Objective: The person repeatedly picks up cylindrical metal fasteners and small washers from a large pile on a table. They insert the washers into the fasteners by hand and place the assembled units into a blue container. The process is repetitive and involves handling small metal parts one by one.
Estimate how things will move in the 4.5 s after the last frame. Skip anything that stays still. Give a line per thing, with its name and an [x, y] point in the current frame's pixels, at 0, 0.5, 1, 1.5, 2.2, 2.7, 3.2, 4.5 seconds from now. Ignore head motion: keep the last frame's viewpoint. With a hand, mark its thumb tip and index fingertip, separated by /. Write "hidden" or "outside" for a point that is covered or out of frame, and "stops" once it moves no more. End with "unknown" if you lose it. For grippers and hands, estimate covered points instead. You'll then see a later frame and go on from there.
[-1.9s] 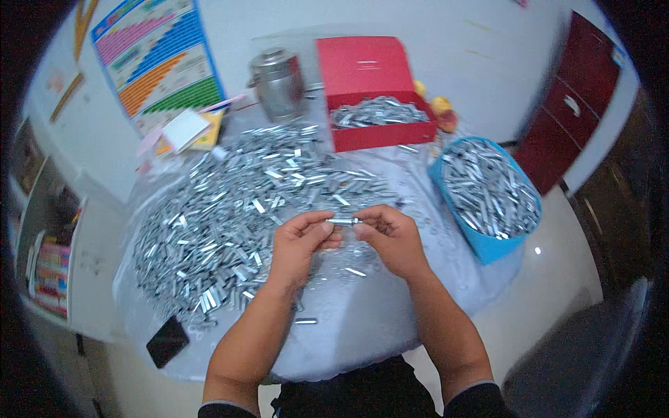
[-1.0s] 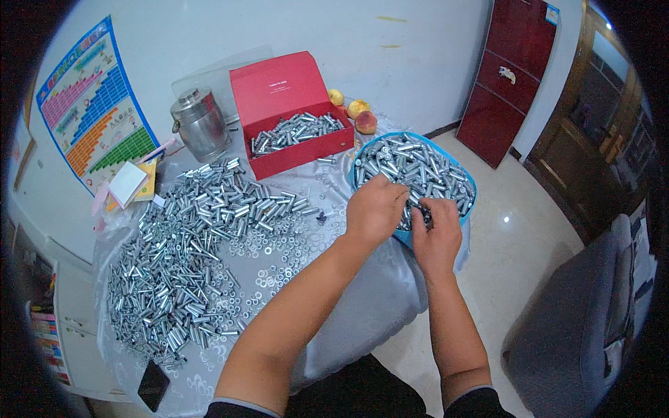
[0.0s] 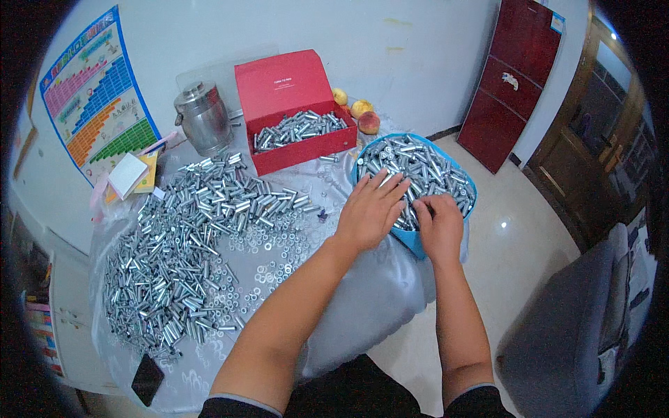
threaded steel bolt: hidden hidden hidden [237, 266] [227, 257] [235, 258] [239, 259] [216, 251]
silver metal sleeve: hidden hidden hidden hidden [251, 240] [249, 247] [243, 257] [216, 249]
left hand: [401, 208]/[406, 184] [342, 232]/[336, 206] [219, 264]/[221, 255] [232, 274]/[230, 266] [223, 267]/[222, 259] [231, 267]/[231, 260] [233, 263]/[231, 252] [205, 254]/[211, 249]
right hand: [419, 205]/[423, 205] [420, 202]/[422, 201] [289, 212]/[294, 210] [268, 238]/[270, 228] [259, 244]/[253, 240] [258, 247]/[251, 243] [254, 250]/[250, 246] [245, 283]/[244, 275]

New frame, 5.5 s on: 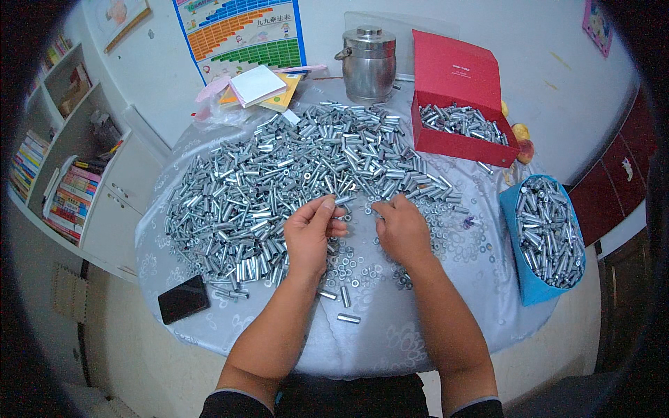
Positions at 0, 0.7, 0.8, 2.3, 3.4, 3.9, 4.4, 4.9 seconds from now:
threaded steel bolt: [342, 201] [341, 200] [341, 200] [360, 214] [346, 203] [353, 208] [364, 217] [363, 214]
silver metal sleeve: [343, 200] [342, 200] [342, 200] [360, 214] [346, 203] [353, 208] [364, 217] [363, 214]
small steel washer: hidden hidden hidden [377, 213] [355, 199] [363, 205] [375, 215] hidden
left hand: [328, 201]/[334, 199] [328, 201]/[334, 199] [329, 202]/[334, 199] [344, 212]/[355, 211] [330, 203]/[340, 203] [338, 207]/[348, 205] [348, 213]/[360, 213] [347, 213]/[358, 213]
right hand: [380, 221]/[379, 210] [381, 231]/[382, 224] [380, 229]/[382, 223] [383, 211]/[381, 209] [389, 233]/[387, 228] [386, 230]/[387, 225] [387, 210]/[385, 211] [385, 212]/[381, 211]

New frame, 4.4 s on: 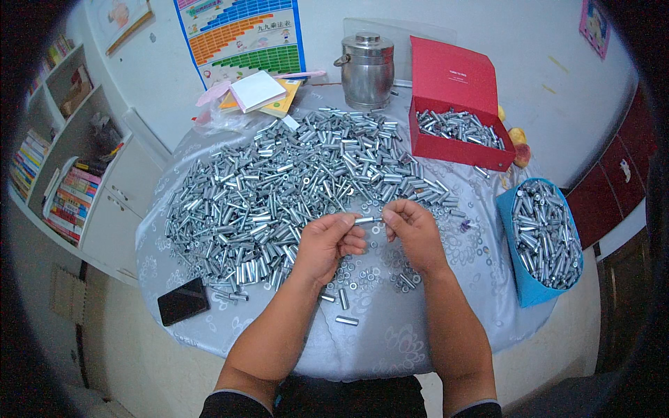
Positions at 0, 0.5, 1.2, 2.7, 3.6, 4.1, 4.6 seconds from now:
threaded steel bolt: [363, 220] [361, 218] [350, 211] [367, 220] stops
silver metal sleeve: [363, 220] [361, 218] [350, 211] [367, 220] stops
small steel lock washer: [383, 217] [376, 216] [359, 207] hidden hidden hidden hidden
left hand: [347, 217]/[358, 217] [346, 217]/[356, 217] [334, 209]/[344, 208] [353, 219]/[361, 217] stops
right hand: [385, 214]/[383, 215] [383, 216]/[379, 215] [375, 253]/[378, 240] [387, 210]/[383, 227] [381, 214]/[379, 226] [382, 214]/[381, 228] [383, 214]/[381, 232]

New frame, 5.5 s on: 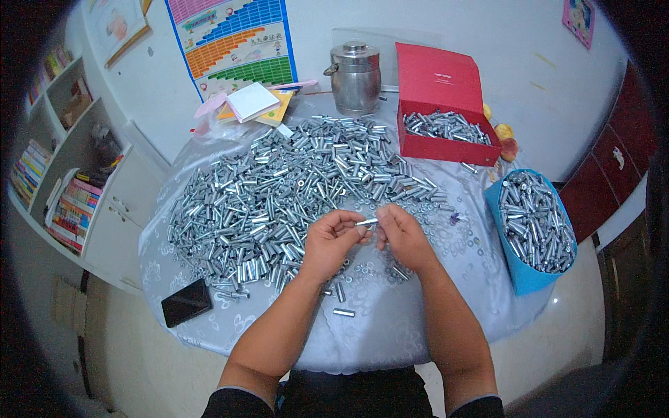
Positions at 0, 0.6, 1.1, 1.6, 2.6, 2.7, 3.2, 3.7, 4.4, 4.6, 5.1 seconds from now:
threaded steel bolt: [367, 223] [432, 243] [535, 241] hidden hidden hidden hidden hidden hidden hidden hidden
silver metal sleeve: [367, 223] [432, 243] [535, 241] hidden hidden hidden hidden hidden hidden hidden hidden
silver metal sleeve: hidden hidden hidden hidden hidden hidden [333, 219] [334, 216] [342, 225] stops
threaded steel bolt: hidden hidden hidden hidden hidden hidden [378, 215] [364, 215] [358, 225] [355, 232] [349, 236]
left hand: [361, 229]/[362, 218] [420, 238]/[428, 231] [526, 239]/[530, 229] [523, 249]/[532, 235] [315, 224]/[313, 219] [317, 224]/[315, 217] [331, 224]/[330, 217] [334, 225]/[336, 206] [337, 232]/[341, 220] [342, 234]/[344, 227] [329, 221]/[339, 215]
right hand: [381, 210]/[379, 228] [440, 252]/[439, 244] [532, 256]/[539, 249] [549, 249]/[553, 245] [341, 212]/[348, 205] [342, 211]/[345, 202] [379, 227]/[382, 219] [373, 229]/[374, 216] [375, 230]/[369, 222] [368, 237]/[362, 227] [361, 242]/[360, 235]

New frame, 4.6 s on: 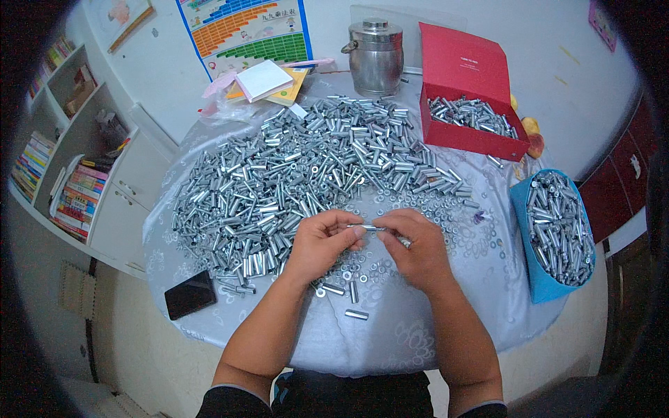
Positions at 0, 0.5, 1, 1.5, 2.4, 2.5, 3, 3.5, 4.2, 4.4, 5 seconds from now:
silver metal sleeve: [358, 227] [358, 224] [353, 220] [353, 213] [372, 228] [371, 227] [376, 220] [357, 206] [371, 217] [371, 216] [364, 208]
threaded steel bolt: [373, 228] [367, 232] [355, 223] [353, 213] [374, 226] [373, 225] [378, 219] [360, 204] [373, 216] [373, 215] [366, 207]
small steel washer: hidden hidden hidden hidden hidden hidden hidden hidden [387, 213] [383, 212] [374, 203]
left hand: [358, 229]/[360, 220] [345, 214]/[356, 207] [344, 213]/[353, 206] [353, 223]/[355, 203] [367, 240]/[371, 219] [365, 239]/[369, 219] [364, 231]/[365, 219] [345, 214]/[348, 207] [357, 223]/[361, 217] [356, 222]/[362, 217] [349, 216]/[354, 211]
right hand: [387, 234]/[381, 223] [379, 240]/[378, 231] [402, 221]/[404, 216] [390, 223]/[393, 217] [384, 222]/[383, 220] [384, 224]/[382, 220] [392, 216]/[392, 214] [374, 235]/[378, 229] [394, 206]/[389, 210] [391, 209]/[386, 209] [381, 219]/[385, 209]

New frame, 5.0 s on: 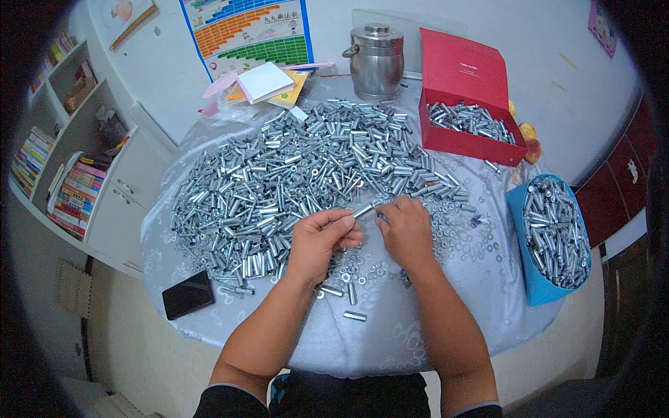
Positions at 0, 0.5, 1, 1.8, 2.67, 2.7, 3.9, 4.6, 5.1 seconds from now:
silver metal sleeve: [363, 211] [367, 218] [371, 224] [371, 224] [370, 225] [371, 225] [378, 227] [431, 248] [502, 267]
threaded steel bolt: [365, 210] [370, 217] [372, 224] [372, 224] [372, 225] [372, 225] [379, 227] [432, 248] [502, 267]
small steel hex nut: hidden [387, 212] [388, 221] [386, 222] [387, 224] [388, 224] [394, 224] [442, 253] [510, 272]
left hand: [348, 219]/[353, 214] [355, 225]/[358, 220] [356, 230]/[360, 223] [356, 229]/[360, 221] [356, 228]/[360, 222] [356, 228]/[360, 222] [365, 238]/[366, 224] [418, 243]/[422, 245] [493, 263]/[496, 256]
right hand: [380, 223]/[384, 213] [391, 220]/[389, 209] [390, 221]/[389, 225] [392, 215]/[388, 236] [388, 220]/[389, 232] [389, 221]/[390, 232] [396, 218]/[391, 233] [449, 249]/[445, 254] [511, 274]/[508, 275]

